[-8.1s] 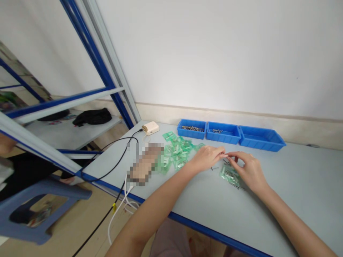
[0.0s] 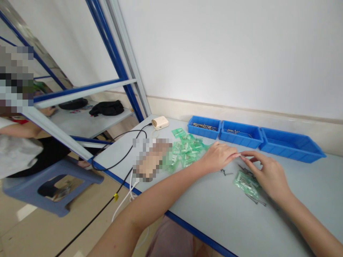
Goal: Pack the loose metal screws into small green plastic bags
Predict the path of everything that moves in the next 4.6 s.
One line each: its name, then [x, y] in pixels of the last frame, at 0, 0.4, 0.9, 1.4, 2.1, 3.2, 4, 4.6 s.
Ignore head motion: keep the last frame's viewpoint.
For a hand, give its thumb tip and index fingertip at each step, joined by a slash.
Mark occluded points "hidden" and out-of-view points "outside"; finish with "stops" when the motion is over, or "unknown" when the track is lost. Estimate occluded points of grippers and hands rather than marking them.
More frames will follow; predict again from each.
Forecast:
long metal screw: [239, 154] [241, 155] [241, 156] [242, 157] [240, 158] [239, 155] [234, 128] hidden
long metal screw: [272, 202] [272, 202] [272, 202] [272, 202] [272, 202] [272, 202] [272, 202] [282, 203]
left hand: [240, 156]/[235, 157] [240, 157]/[236, 157] [240, 158]/[234, 158] [239, 159]/[237, 156] [242, 160]/[234, 158] [239, 157]/[233, 157] [231, 145]/[228, 156] [234, 151]/[227, 161]
right hand: [242, 159]/[240, 156] [241, 159]/[240, 157] [243, 161]/[240, 156] [243, 163]/[240, 159] [243, 163]/[240, 160] [242, 160]/[241, 157] [240, 130]/[238, 130] [279, 201]/[277, 203]

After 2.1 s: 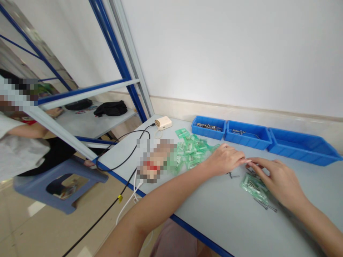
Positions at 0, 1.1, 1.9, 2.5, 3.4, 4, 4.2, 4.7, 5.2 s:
long metal screw: [247, 160] [246, 156] [240, 128] hidden hidden hidden hidden hidden hidden
long metal screw: [283, 208] [283, 208] [283, 208] [294, 208] [253, 162] stops
left hand: [250, 162]/[241, 159] [246, 159]/[239, 159] [238, 146]/[234, 157] [241, 152]/[233, 162] [246, 161]/[241, 161] [248, 159]/[240, 159] [248, 158]/[244, 161] [251, 161]/[242, 165] [249, 159]/[243, 164]
right hand: [251, 166]/[247, 162] [250, 162]/[248, 159] [247, 130]/[245, 130] [290, 206]/[288, 207] [250, 162]/[245, 163] [253, 161]/[247, 159] stops

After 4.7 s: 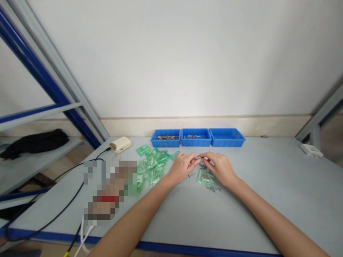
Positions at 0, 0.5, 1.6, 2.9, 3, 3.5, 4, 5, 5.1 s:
long metal screw: hidden hidden [201, 165] [199, 163] [199, 161] [202, 162] [202, 162] [192, 136] hidden
left hand: [199, 160]/[196, 165] [198, 158]/[196, 164] [189, 151]/[191, 159] [198, 160]/[197, 162] [199, 161]/[198, 161] [201, 165]/[198, 163] [202, 164]/[198, 163] [192, 152]/[186, 166] [190, 151]/[185, 165]
right hand: [202, 159]/[199, 158] [201, 160]/[199, 159] [207, 168]/[205, 167] [200, 163]/[199, 162] [201, 163]/[199, 163] [203, 165]/[200, 165] [203, 163]/[201, 162] [194, 138]/[195, 139] [194, 132]/[195, 131]

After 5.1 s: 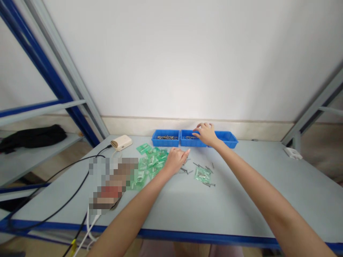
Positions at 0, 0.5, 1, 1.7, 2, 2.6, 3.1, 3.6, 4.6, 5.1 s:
long metal screw: hidden [203, 167] [198, 160] [197, 158] [198, 159] [198, 158] [196, 160] [199, 160] [200, 161] [192, 148]
left hand: [190, 151]/[184, 164] [194, 158]/[189, 164] [197, 161]/[195, 161] [197, 158]/[195, 160] [197, 159]/[194, 162] [196, 159]/[196, 160] [197, 158]/[193, 161] [196, 161]/[199, 159] [200, 162]/[197, 163] [190, 150]/[186, 160]
right hand: [194, 134]/[194, 133] [204, 167]/[203, 169] [200, 162]/[198, 161] [199, 160]/[198, 160] [199, 160]/[199, 161] [200, 160]/[199, 160] [197, 162]/[195, 162] [200, 161]/[197, 165] [201, 162]/[199, 162] [195, 147]/[194, 148]

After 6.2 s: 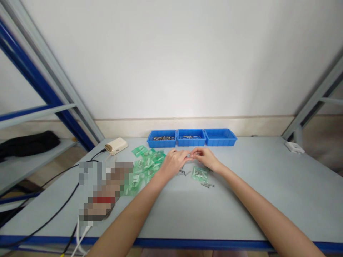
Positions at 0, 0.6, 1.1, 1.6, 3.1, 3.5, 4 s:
left hand: [191, 158]/[188, 156] [189, 156]/[187, 156] [189, 155]/[187, 155] [187, 155]/[184, 159] [176, 146]/[177, 153] [179, 148]/[178, 155] [188, 158]/[186, 156]
right hand: [190, 156]/[190, 157] [191, 156]/[189, 157] [191, 154]/[189, 154] [190, 157]/[188, 156] [194, 129]/[193, 126] [188, 160]/[188, 159] [190, 156]/[189, 154]

